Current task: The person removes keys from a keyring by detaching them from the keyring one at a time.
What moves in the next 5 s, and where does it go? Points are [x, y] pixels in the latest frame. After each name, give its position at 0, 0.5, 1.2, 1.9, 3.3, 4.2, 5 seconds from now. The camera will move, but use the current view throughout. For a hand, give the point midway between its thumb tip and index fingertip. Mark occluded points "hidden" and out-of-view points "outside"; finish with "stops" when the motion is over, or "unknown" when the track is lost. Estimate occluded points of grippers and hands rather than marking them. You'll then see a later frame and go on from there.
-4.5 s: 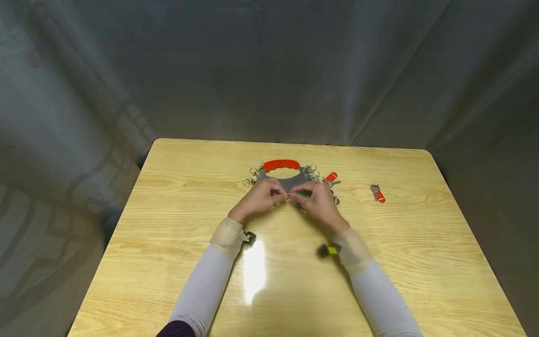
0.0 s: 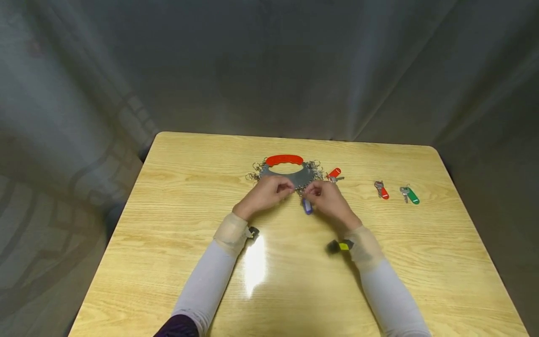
blue key tag: [307, 205] [310, 197] [310, 195] [312, 191] [308, 196] stops

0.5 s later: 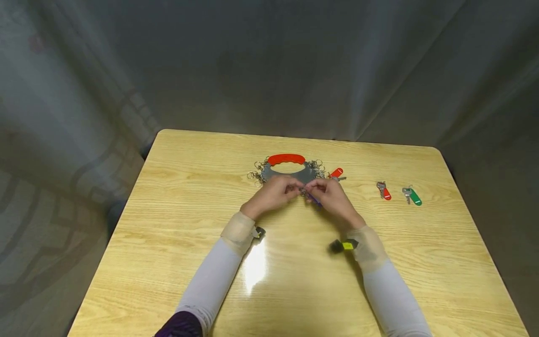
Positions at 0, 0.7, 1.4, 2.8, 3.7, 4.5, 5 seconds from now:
left hand: [306, 190] [306, 193] [304, 192] [301, 196] stops

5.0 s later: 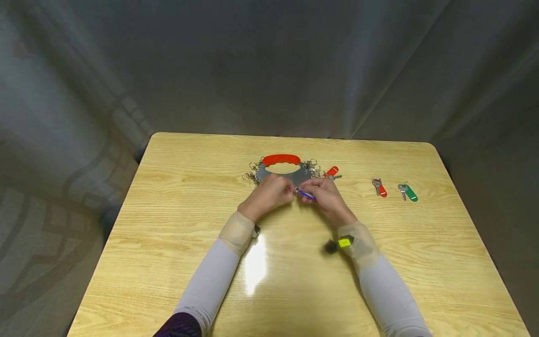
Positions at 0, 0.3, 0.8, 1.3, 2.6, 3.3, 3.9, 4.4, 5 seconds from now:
left hand: [294, 195] [292, 197] [296, 196] [296, 185] [300, 191] stops

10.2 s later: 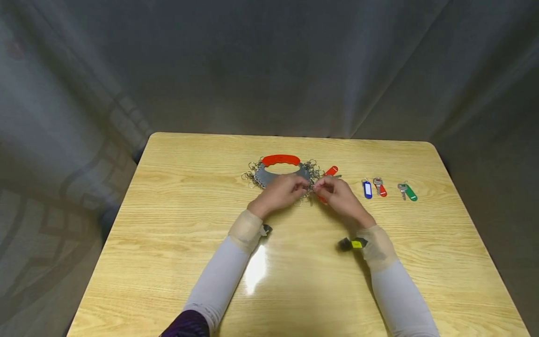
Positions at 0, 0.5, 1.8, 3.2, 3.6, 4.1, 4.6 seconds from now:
left hand: [311, 188] [312, 191] [305, 198] stops

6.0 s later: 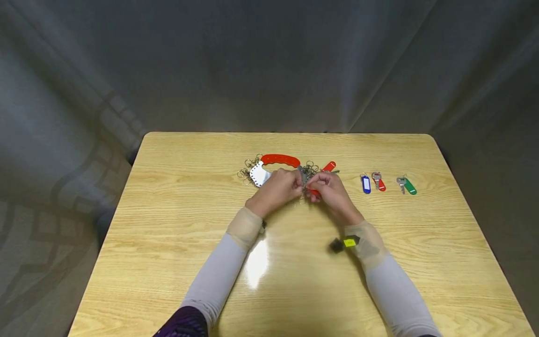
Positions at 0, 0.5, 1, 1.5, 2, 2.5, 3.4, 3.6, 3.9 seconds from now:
orange-red key tag: [313, 193] [315, 186] [317, 185] stops

